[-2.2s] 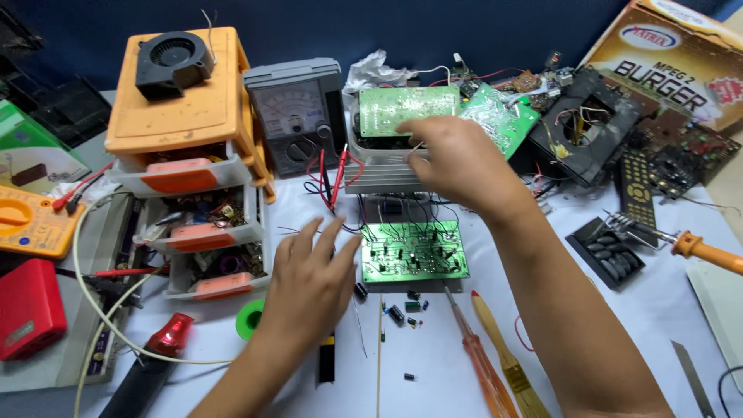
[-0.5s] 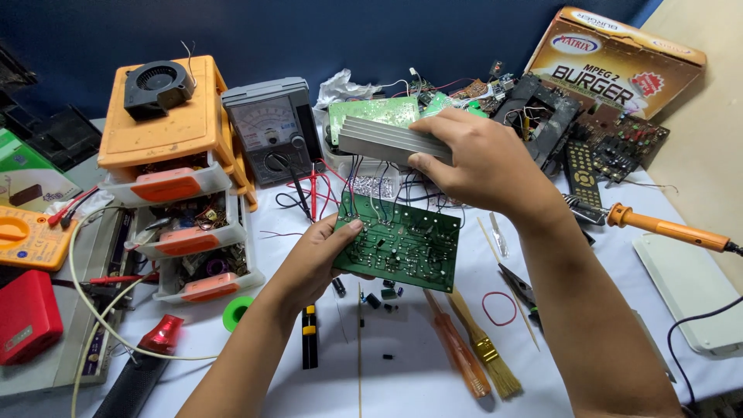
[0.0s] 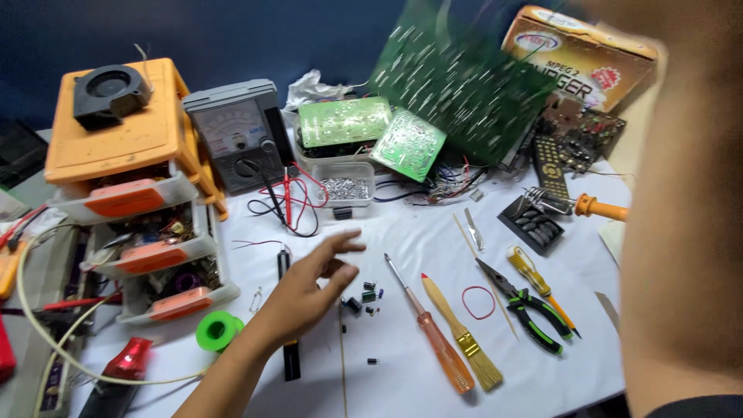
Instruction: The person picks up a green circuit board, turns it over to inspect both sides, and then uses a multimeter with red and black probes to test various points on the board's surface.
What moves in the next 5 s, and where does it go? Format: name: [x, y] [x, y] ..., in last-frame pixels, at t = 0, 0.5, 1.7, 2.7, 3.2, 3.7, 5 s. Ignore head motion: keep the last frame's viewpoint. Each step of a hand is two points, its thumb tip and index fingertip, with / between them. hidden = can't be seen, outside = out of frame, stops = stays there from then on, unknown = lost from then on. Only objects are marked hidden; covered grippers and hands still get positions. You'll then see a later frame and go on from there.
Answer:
green circuit board wired to an aluminium heat sink: [462, 87] hidden [589, 181] [583, 176] [578, 171] stops
green circuit board with chips and a short cable: [345, 121] [345, 121] [345, 121] [345, 121] [334, 124] [332, 102] [321, 117]
left hand: [352, 269]/[358, 234] [359, 303]/[366, 280] [352, 307]/[360, 285] [352, 302]/[361, 282] [351, 306]/[356, 282] stops

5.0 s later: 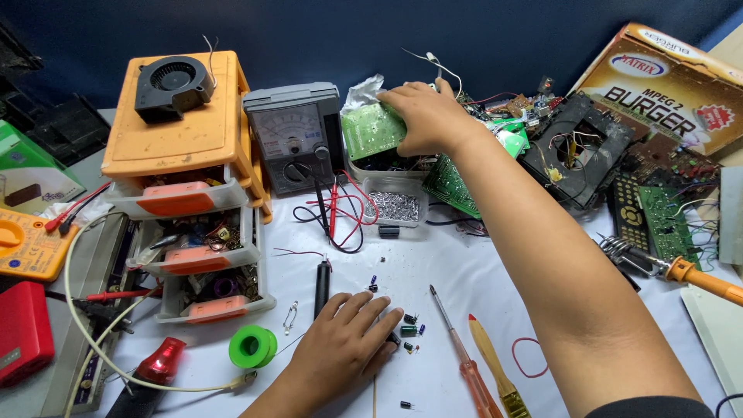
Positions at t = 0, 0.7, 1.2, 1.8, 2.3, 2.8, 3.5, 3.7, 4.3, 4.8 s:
green circuit board with chips and a short cable: [383, 128] [395, 123] [395, 125] [405, 83] [428, 44] [420, 276] [378, 268] [381, 268] [389, 262] [396, 259]
left hand: [393, 342]/[397, 313] [394, 341]/[398, 310] [395, 345]/[397, 311] [395, 344]/[397, 310] [396, 343]/[399, 310] [346, 273]/[365, 259] [328, 284]/[318, 246] [332, 287]/[318, 244] [338, 294]/[315, 248] [317, 288]/[323, 246]
right hand: [406, 147]/[378, 94] [465, 81]/[490, 35] [441, 116]/[441, 110] [460, 83]/[453, 76] [510, 64]/[508, 50] [479, 246]/[485, 231] [448, 275]/[441, 245] [452, 275]/[444, 244] [454, 273]/[457, 238] [463, 270]/[462, 236]

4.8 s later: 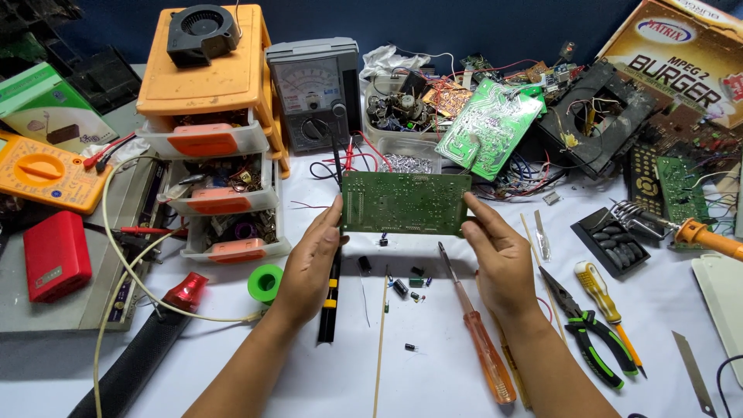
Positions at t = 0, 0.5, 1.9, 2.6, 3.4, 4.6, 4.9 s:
green circuit board with chips and a short cable: [405, 203] [428, 185] [402, 207] [413, 202] [417, 213] stops
long screwdriver with translucent red handle: [474, 323] [474, 323] [474, 323] [474, 323] [440, 338] stops
left hand: [329, 230]/[336, 195] [360, 218]/[358, 188] [376, 271]/[373, 266] [382, 236]/[391, 171] [397, 250]/[403, 184] [402, 257]/[400, 184] [401, 257]/[399, 186]
right hand: [470, 225]/[471, 193] [484, 218]/[505, 189] [460, 225]/[480, 192] [487, 231]/[512, 191] [428, 353]/[430, 307] [570, 336]/[581, 295] [565, 337]/[567, 295]

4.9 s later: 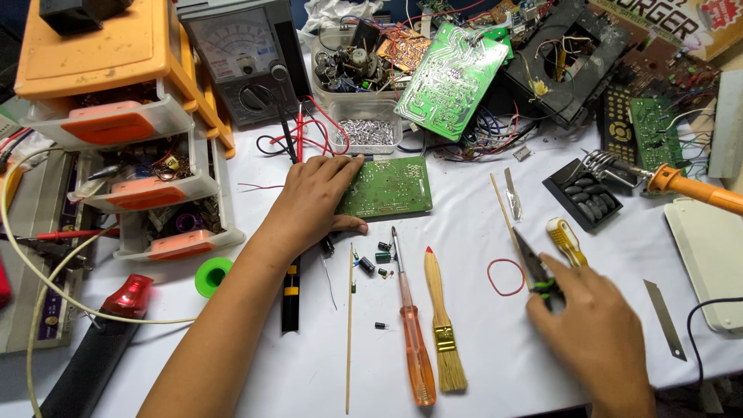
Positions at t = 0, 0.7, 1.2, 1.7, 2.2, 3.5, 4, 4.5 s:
green and black needle-nose pliers: [544, 287] [485, 320] stops
small yellow screwdriver with orange shaft: [570, 247] [567, 248] [430, 298] [366, 336] stops
left hand: [369, 234]/[360, 156] [367, 232]/[360, 161] [319, 238]/[314, 190] [316, 250]/[310, 211] [319, 254]/[316, 213] [311, 252]/[314, 218] [303, 252]/[305, 235] [312, 193]/[336, 179]
right hand: [540, 299]/[541, 256] [547, 260]/[572, 231] [437, 333]/[415, 315] [425, 333]/[415, 307] [518, 250]/[515, 220] [435, 193]/[431, 174] [421, 194]/[425, 162] [436, 201]/[442, 168]

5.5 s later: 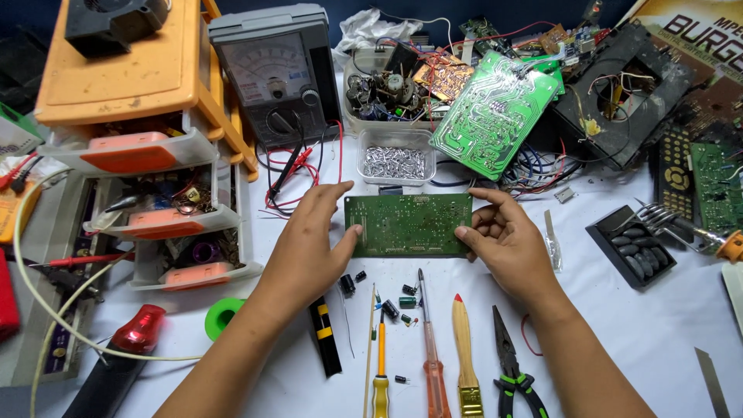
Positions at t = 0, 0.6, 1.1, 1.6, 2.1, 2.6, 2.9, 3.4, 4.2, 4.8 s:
green circuit board with chips and a short cable: [409, 225] [408, 220] [413, 217] [423, 203] [407, 215] [404, 221] [403, 219] [409, 230] [419, 264] [412, 201]
left hand: [354, 228]/[348, 181] [350, 234]/[341, 193] [352, 229]/[347, 192] [353, 216]/[347, 186] [344, 219]/[346, 196] [334, 231]/[343, 208] [334, 230]/[338, 204] [383, 281]/[333, 234] [400, 335]/[367, 299] [362, 225]/[333, 167]
right hand: [461, 233]/[471, 191] [465, 227]/[470, 190] [474, 222]/[483, 185] [488, 219]/[500, 207] [472, 231]/[481, 226] [470, 244]/[480, 242] [469, 242]/[482, 247] [467, 247]/[487, 247] [505, 282]/[499, 247] [476, 231]/[486, 212]

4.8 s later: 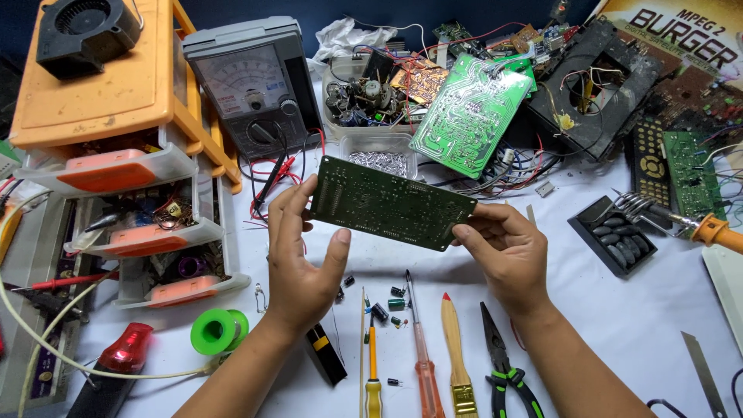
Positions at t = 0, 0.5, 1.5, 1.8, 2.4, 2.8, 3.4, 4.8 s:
green circuit board with chips and a short cable: [391, 204] [390, 208] [387, 204] [389, 200] [365, 195] [352, 187] [363, 198] [363, 190]
left hand: [342, 231]/[311, 176] [340, 226]/[313, 178] [337, 228]/[313, 185] [332, 227]/[310, 183] [313, 215]/[288, 193] [299, 213]/[271, 193] [310, 217]/[283, 193] [316, 220]/[285, 191]
right hand: [459, 231]/[466, 212] [454, 233]/[461, 206] [454, 234]/[457, 219] [460, 230]/[462, 223] [443, 253]/[456, 233] [437, 259]/[436, 261] [473, 236]/[479, 225] [450, 229]/[468, 190]

